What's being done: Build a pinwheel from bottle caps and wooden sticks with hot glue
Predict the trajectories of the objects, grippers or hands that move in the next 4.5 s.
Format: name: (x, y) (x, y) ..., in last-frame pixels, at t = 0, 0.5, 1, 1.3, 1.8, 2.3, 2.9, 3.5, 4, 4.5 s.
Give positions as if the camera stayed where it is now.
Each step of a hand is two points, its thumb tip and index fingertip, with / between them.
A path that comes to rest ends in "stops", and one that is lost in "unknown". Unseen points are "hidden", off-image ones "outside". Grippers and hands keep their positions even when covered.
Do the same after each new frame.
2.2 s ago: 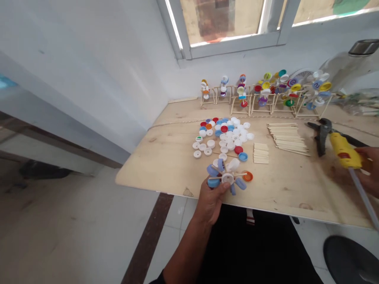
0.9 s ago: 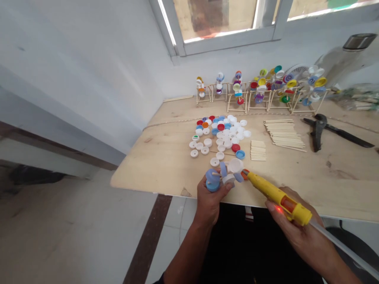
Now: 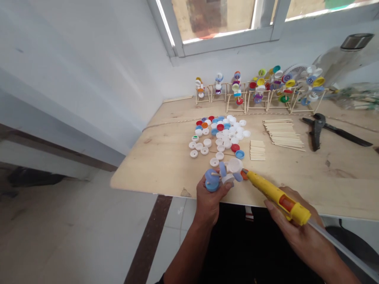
yellow hot glue gun: (279, 199) (278, 198) (328, 173) (335, 154) (332, 150) (332, 154) stops
bottle cap pinwheel with blue and white blades: (226, 177) (223, 176) (222, 178) (221, 179) (221, 178) (220, 177) (220, 177) (229, 181) (232, 183) (233, 181)
orange bottle cap: (244, 174) (244, 174) (244, 174) (244, 174) (244, 174) (244, 174) (244, 174) (256, 176) (249, 180) (250, 181)
left hand: (232, 183)/(223, 171) (230, 183)/(223, 173) (224, 183)/(221, 178) (223, 184)/(220, 179) (222, 183)/(219, 178) (222, 182)/(219, 176) (223, 183)/(219, 176) (231, 186)/(228, 179) (236, 187)/(232, 181) (235, 184)/(232, 178)
right hand: (268, 203)/(273, 207) (268, 202)/(273, 207) (319, 175)/(317, 170) (336, 157)/(332, 151) (335, 158)/(333, 150) (345, 161)/(341, 145) (245, 178)/(244, 171) (259, 180)/(256, 181) (254, 184)/(250, 182) (254, 189)/(250, 183)

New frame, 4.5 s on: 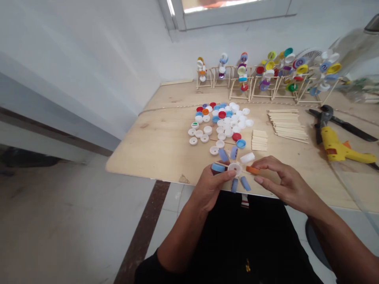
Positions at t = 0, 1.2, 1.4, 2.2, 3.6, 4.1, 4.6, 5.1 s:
bottle cap pinwheel with blue and white blades: (235, 170) (238, 169) (238, 169) (245, 173) (224, 157) (223, 149) (225, 152) (226, 150)
orange bottle cap: (253, 170) (255, 169) (256, 170) hidden (240, 158) (238, 145) (238, 146) hidden
short wooden stick: hidden hidden hidden hidden hidden (265, 152) (235, 161) (234, 155)
left hand: (237, 172)/(233, 167) (240, 170)/(238, 166) (240, 172)/(238, 167) (251, 185)/(246, 170) (221, 157)/(218, 154) (221, 150)/(218, 147) (227, 156)/(221, 151) (230, 159)/(223, 153)
right hand: (256, 178)/(251, 172) (255, 177)/(253, 172) (256, 179)/(255, 169) (253, 175)/(251, 158) (294, 139)/(294, 143) (272, 159)/(273, 163) (242, 166)/(242, 169) (236, 157)/(234, 165)

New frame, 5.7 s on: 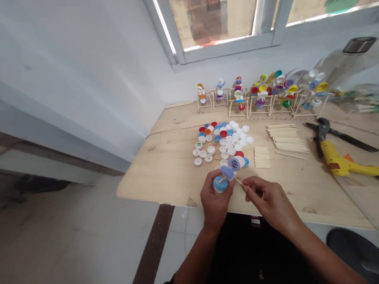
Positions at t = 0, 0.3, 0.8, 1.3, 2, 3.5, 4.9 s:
bottle cap pinwheel with blue and white blades: (229, 173) (232, 175) (235, 172) (236, 168) (235, 170) (233, 173) (185, 192)
orange bottle cap: hidden hidden (228, 179) (227, 176) (235, 167) hidden hidden
short wooden stick: (239, 181) (241, 181) (244, 179) (244, 176) (242, 178) (240, 180) (198, 191)
left hand: (233, 182)/(225, 175) (238, 188)/(225, 169) (224, 185)/(219, 172) (215, 182)/(213, 170) (231, 186)/(227, 172) (207, 183)/(206, 176) (181, 193)/(184, 195)
right hand: (242, 187)/(241, 192) (244, 185)/(241, 190) (246, 182)/(243, 187) (245, 178)/(244, 180) (243, 180)/(242, 182) (239, 180)/(238, 183) (207, 178)/(207, 170)

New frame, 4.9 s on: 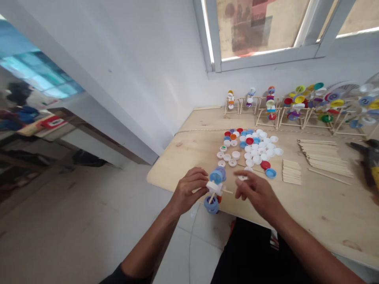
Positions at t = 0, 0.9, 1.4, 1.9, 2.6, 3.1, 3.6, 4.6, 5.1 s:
bottle cap pinwheel with blue and white blades: (215, 189) (189, 156) (187, 153) stops
orange bottle cap: hidden (187, 164) (179, 153) stops
short wooden stick: (226, 191) (196, 155) (189, 153) (186, 152) hidden hidden hidden hidden hidden
long wooden stick: hidden (249, 168) (249, 168) (249, 168) (249, 168) (249, 168) (249, 168) (251, 166) (266, 185)
long wooden stick: (329, 177) (329, 177) (329, 177) (329, 177) (329, 177) (325, 170) (325, 168) (333, 167) (333, 167)
left hand: (211, 189)/(212, 191) (187, 159)/(187, 158) (185, 157)/(184, 158) (185, 159)/(183, 158) (223, 188)/(224, 183) (251, 187)/(252, 191) (248, 178)/(250, 180) (240, 159)/(239, 164) (254, 180)/(251, 187)

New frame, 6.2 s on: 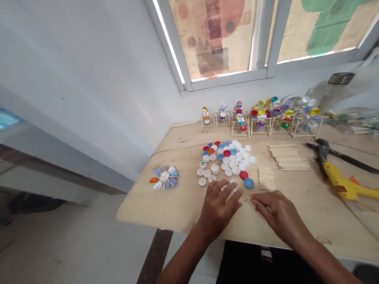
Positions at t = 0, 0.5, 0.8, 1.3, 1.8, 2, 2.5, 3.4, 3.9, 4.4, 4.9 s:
long wooden stick: (249, 198) (273, 189) (291, 170) (291, 163) hidden hidden hidden hidden hidden hidden hidden
pile of loose bottle caps: (227, 161) (227, 161) (227, 161) (227, 161) (227, 161) (225, 161) (226, 162) (224, 171) stops
left hand: (236, 199)/(240, 191) (224, 190)/(227, 191) (241, 197)/(246, 191) (240, 192)/(243, 193) (220, 188)/(221, 176) (204, 178)/(198, 167) (213, 175)/(207, 164) (215, 151)/(217, 147) (220, 146)/(222, 142) (218, 145)/(222, 143) (205, 162)/(206, 157)
right hand: (255, 199)/(250, 202) (282, 194)/(277, 193) (299, 172)/(298, 173) (298, 162)/(293, 163) (267, 187)/(263, 174) (241, 181)/(239, 167) (232, 172)/(230, 161) (231, 152)/(231, 146) (227, 145)/(229, 141) (233, 148)/(231, 143) (238, 158)/(237, 151)

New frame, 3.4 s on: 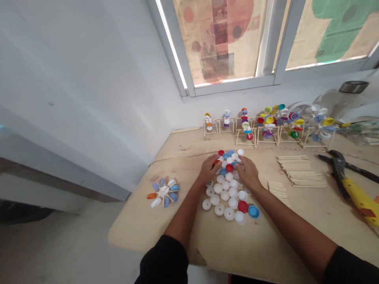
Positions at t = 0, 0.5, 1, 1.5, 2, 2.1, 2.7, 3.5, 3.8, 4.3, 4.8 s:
pile of loose bottle caps: (229, 184) (230, 187) (230, 188) (230, 187) (232, 192) (233, 191) (233, 191) (234, 191) (234, 190) stops
left hand: (220, 163)/(221, 158) (225, 156)/(227, 152) (223, 155)/(227, 153) (210, 176)/(210, 169) (209, 185)/(208, 175) (206, 195)/(205, 187) (214, 214)/(216, 199) (230, 237)/(226, 226) (227, 234)/(226, 225) (228, 230)/(226, 219) (231, 238)/(237, 237)
right hand: (238, 164)/(236, 157) (233, 155)/(234, 150) (240, 159)/(236, 153) (246, 172)/(244, 163) (254, 179)/(250, 169) (263, 191)/(256, 181) (280, 239)/(271, 228) (254, 248)/(243, 243) (249, 239)/(240, 231) (260, 234)/(252, 229) (265, 244)/(257, 239)

